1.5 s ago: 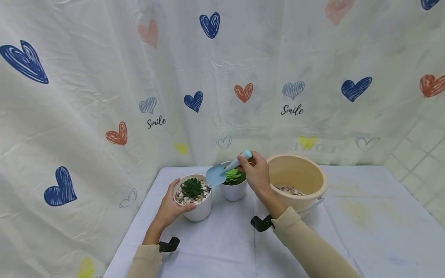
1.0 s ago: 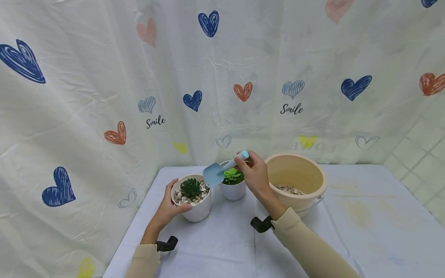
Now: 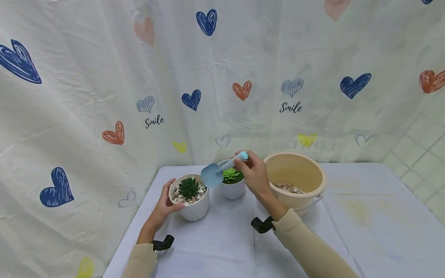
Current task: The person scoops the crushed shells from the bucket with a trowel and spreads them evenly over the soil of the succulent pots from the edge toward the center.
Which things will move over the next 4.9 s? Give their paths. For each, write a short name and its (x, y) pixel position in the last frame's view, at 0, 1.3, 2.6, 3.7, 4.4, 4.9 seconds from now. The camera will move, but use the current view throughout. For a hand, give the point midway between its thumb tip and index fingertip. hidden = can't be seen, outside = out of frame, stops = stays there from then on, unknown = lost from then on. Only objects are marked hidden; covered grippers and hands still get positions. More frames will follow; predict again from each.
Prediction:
light blue trowel: (221, 169) (308, 168) (303, 177) (299, 181) (297, 182) (295, 181)
left hand: (185, 192) (240, 182) (274, 173) stops
right hand: (240, 158) (340, 156) (306, 166) (304, 170) (306, 164) (307, 162)

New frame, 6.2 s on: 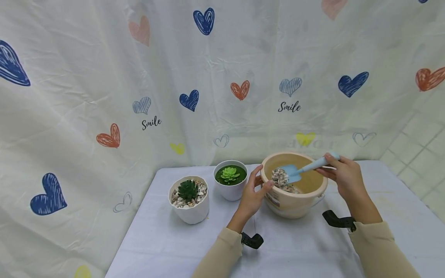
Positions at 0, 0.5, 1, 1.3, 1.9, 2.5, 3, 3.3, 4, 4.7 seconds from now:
light blue trowel: (302, 170) (302, 169) (302, 169) (302, 168) (293, 156) (273, 158) (266, 157) stops
left hand: (274, 173) (274, 173) (273, 173) (273, 175) (244, 177) (235, 175) (233, 175) stops
right hand: (331, 155) (332, 156) (333, 156) (334, 156) (327, 144) (303, 144) (292, 144) (291, 143) (286, 143) (286, 143)

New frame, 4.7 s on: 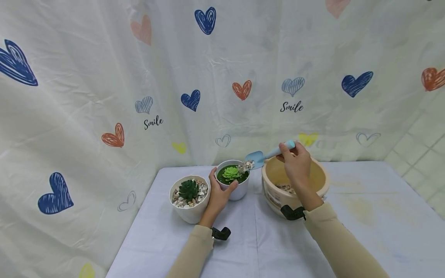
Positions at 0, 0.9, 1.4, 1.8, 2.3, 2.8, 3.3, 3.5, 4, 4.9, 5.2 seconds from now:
light blue trowel: (266, 156) (265, 156) (263, 157) (263, 156) (272, 150) (312, 161) (308, 175) (306, 175) (301, 180) (295, 184) (294, 184)
left hand: (232, 175) (232, 175) (232, 175) (232, 175) (233, 174) (258, 179) (277, 178) stops
right hand: (287, 144) (286, 144) (282, 145) (282, 145) (302, 141) (342, 149) (318, 162) (313, 163) (305, 168) (299, 167) (299, 165)

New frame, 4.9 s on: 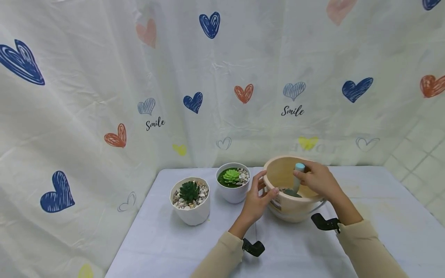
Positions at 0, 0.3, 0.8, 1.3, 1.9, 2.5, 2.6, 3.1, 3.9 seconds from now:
light blue trowel: (296, 187) (295, 187) (294, 184) (293, 179) (301, 173) (303, 172) (303, 171) (304, 165) (290, 159)
left hand: (278, 180) (278, 179) (278, 180) (278, 180) (277, 179) (278, 179) (278, 179) (265, 175) (241, 172)
right hand: (300, 170) (300, 168) (304, 166) (312, 160) (329, 159) (334, 158) (335, 158) (337, 153) (323, 148)

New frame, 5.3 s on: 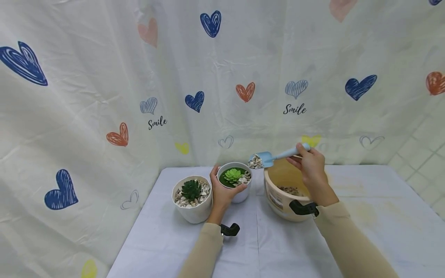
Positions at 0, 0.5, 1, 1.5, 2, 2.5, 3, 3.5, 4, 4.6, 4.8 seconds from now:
right hand: (305, 144) (299, 145) (296, 143) (294, 144) (292, 145) (291, 145) (290, 145) stops

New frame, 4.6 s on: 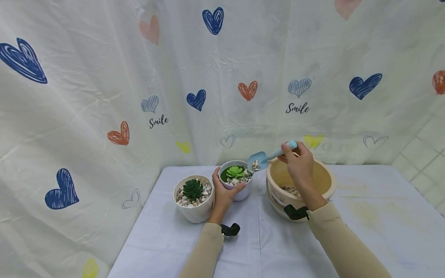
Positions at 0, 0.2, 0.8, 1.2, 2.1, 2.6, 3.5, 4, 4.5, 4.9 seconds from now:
light blue trowel: (269, 157) (269, 157) (269, 157) (269, 156) (268, 155) (274, 150) (311, 174) (307, 178) (300, 186) (298, 186)
left hand: (238, 175) (237, 175) (236, 175) (238, 177) (234, 176) (231, 174) (277, 179) stops
right hand: (289, 144) (290, 144) (290, 144) (288, 144) (288, 144) (303, 140) (326, 159) (312, 167) (305, 170) (303, 169)

